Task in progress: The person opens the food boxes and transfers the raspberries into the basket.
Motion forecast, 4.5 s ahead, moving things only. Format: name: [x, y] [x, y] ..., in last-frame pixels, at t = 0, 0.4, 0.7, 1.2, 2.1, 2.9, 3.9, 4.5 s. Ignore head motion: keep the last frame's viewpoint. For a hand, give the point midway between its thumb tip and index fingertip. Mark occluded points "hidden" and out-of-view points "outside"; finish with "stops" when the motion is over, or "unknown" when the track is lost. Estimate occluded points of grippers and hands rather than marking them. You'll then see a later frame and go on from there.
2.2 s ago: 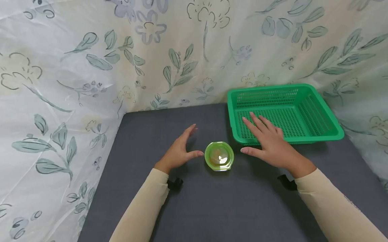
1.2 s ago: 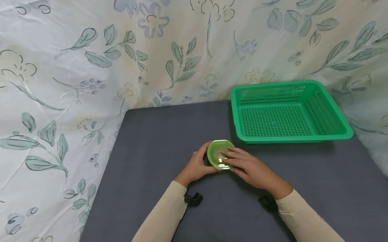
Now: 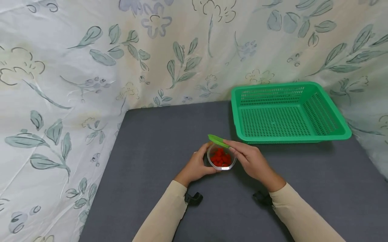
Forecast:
right hand: [229, 147] [228, 140] [232, 139] [233, 138] [217, 152] [218, 160] [220, 157] [221, 154]

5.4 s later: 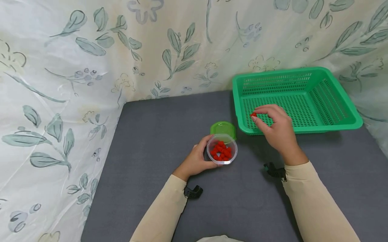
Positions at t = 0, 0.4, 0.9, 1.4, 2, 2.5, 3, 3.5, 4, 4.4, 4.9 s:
right hand: [255, 116] [256, 117] [257, 115] [248, 122] [224, 140] [218, 148] [216, 153] [218, 155] [218, 156] stops

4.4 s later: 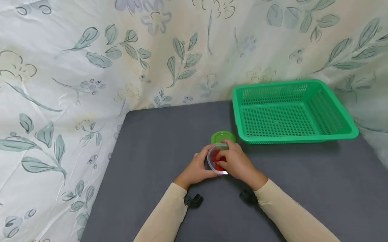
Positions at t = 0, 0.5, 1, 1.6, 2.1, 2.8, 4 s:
right hand: [219, 164] [219, 165] [218, 161] [222, 155] [224, 156] [220, 154] [241, 135]

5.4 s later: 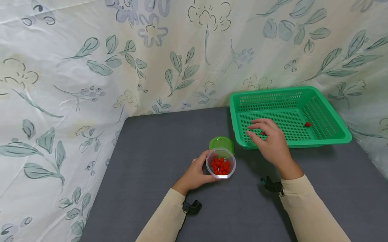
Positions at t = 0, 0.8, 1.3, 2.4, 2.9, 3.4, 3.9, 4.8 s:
red raspberry: hidden hidden hidden hidden hidden [218, 159] [222, 152] [239, 136]
right hand: [250, 132] [231, 147] [222, 161] [228, 170] [222, 165] [219, 162] [224, 155] [240, 139]

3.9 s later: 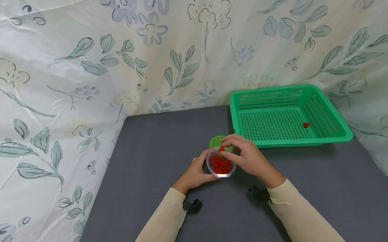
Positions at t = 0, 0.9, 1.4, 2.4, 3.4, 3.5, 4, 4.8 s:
red raspberry: [221, 149] [239, 134] [242, 131] [271, 122] stops
right hand: [223, 153] [240, 137] [244, 133] [243, 133] [220, 150] [219, 152] [218, 158] [220, 161]

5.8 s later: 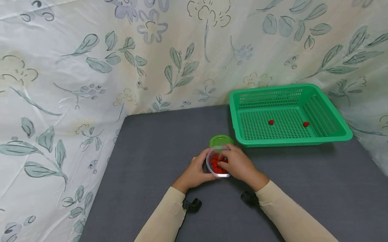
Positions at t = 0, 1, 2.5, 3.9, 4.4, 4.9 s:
red raspberry: hidden hidden [220, 148] [241, 132] [245, 137] hidden
right hand: [221, 163] [218, 161] [223, 149] [243, 133] [248, 133] [243, 135]

